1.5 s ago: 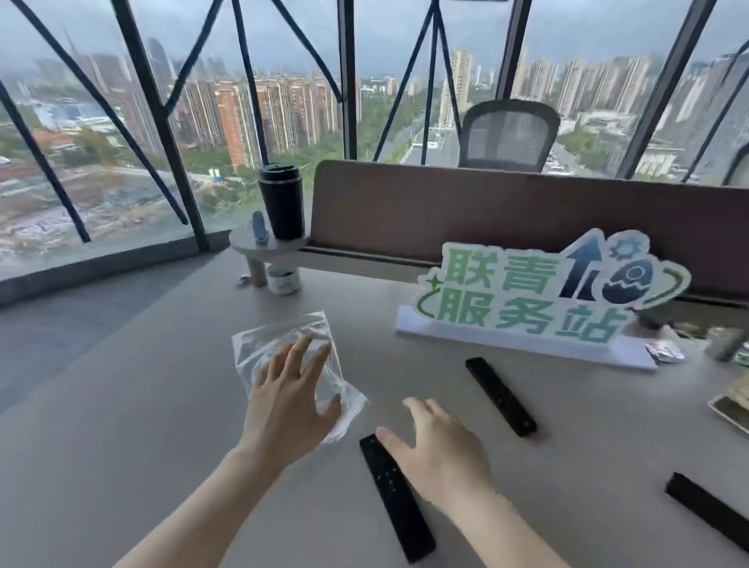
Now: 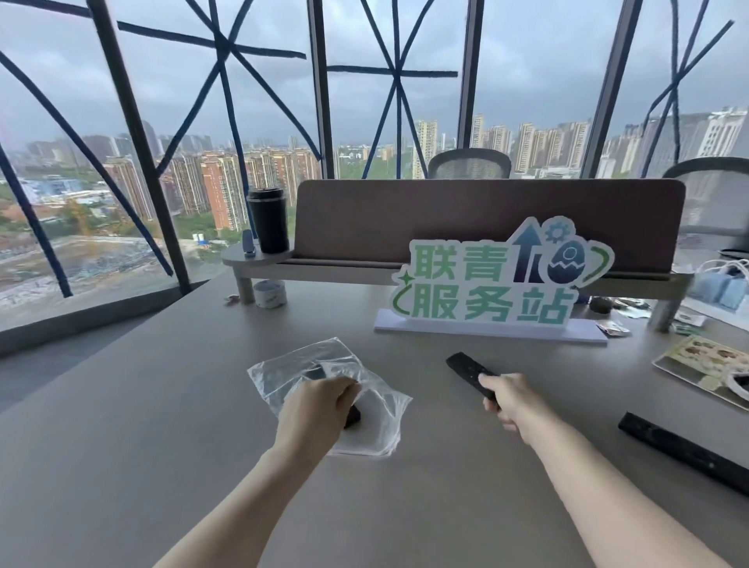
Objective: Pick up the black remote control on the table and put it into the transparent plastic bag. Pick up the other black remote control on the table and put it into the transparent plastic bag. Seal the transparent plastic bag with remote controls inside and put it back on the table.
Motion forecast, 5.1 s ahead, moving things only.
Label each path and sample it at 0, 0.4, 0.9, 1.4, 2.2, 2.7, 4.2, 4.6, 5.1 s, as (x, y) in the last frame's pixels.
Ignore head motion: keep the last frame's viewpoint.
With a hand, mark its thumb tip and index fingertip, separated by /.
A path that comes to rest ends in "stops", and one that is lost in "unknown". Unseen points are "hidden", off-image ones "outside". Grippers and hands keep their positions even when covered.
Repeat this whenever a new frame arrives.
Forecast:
transparent plastic bag: (334, 396) (351, 398) (382, 400) (423, 440) (408, 447) (413, 444) (543, 478) (515, 464) (475, 445)
black remote control: (339, 405) (339, 405) (339, 405) (339, 405) hidden hidden (476, 547) (459, 545) (424, 532)
black remote control: (475, 376) (408, 425) (421, 446) (434, 465) (434, 465) hidden hidden hidden hidden
long black remote control: (687, 453) (687, 453) (687, 455) (658, 464) (454, 471) (445, 481) outside outside (495, 560)
left hand: (355, 383)/(351, 400) (392, 361)/(395, 373) (449, 350)/(453, 356) (479, 392)/(480, 410) (454, 393)/(456, 399) (382, 449)/(393, 442) (482, 300)/(483, 303) (485, 299)/(483, 307) (440, 267)/(443, 277)
right hand: (480, 381)/(482, 397) (421, 425)/(425, 445) (690, 458)/(691, 437) (697, 500)/(714, 505) (474, 445)/(498, 414) (514, 453)/(513, 465) (497, 300)/(510, 300) (494, 299)/(503, 313) (498, 288)/(500, 306)

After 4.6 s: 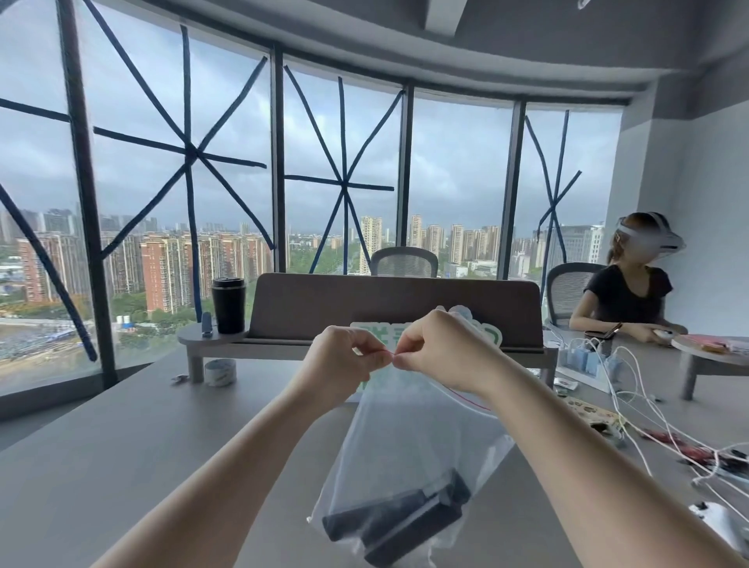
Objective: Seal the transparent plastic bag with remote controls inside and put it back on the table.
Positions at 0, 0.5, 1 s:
transparent plastic bag: (404, 457) (382, 450) (344, 422)
black remote control: (370, 515) (349, 515) (316, 476)
long black remote control: (413, 528) (393, 524) (354, 480)
left hand: (388, 357)/(387, 362) (361, 338)/(363, 344) (293, 324)/(297, 328)
right hand: (391, 355)/(397, 364) (395, 350)/(396, 361) (434, 356)/(432, 370)

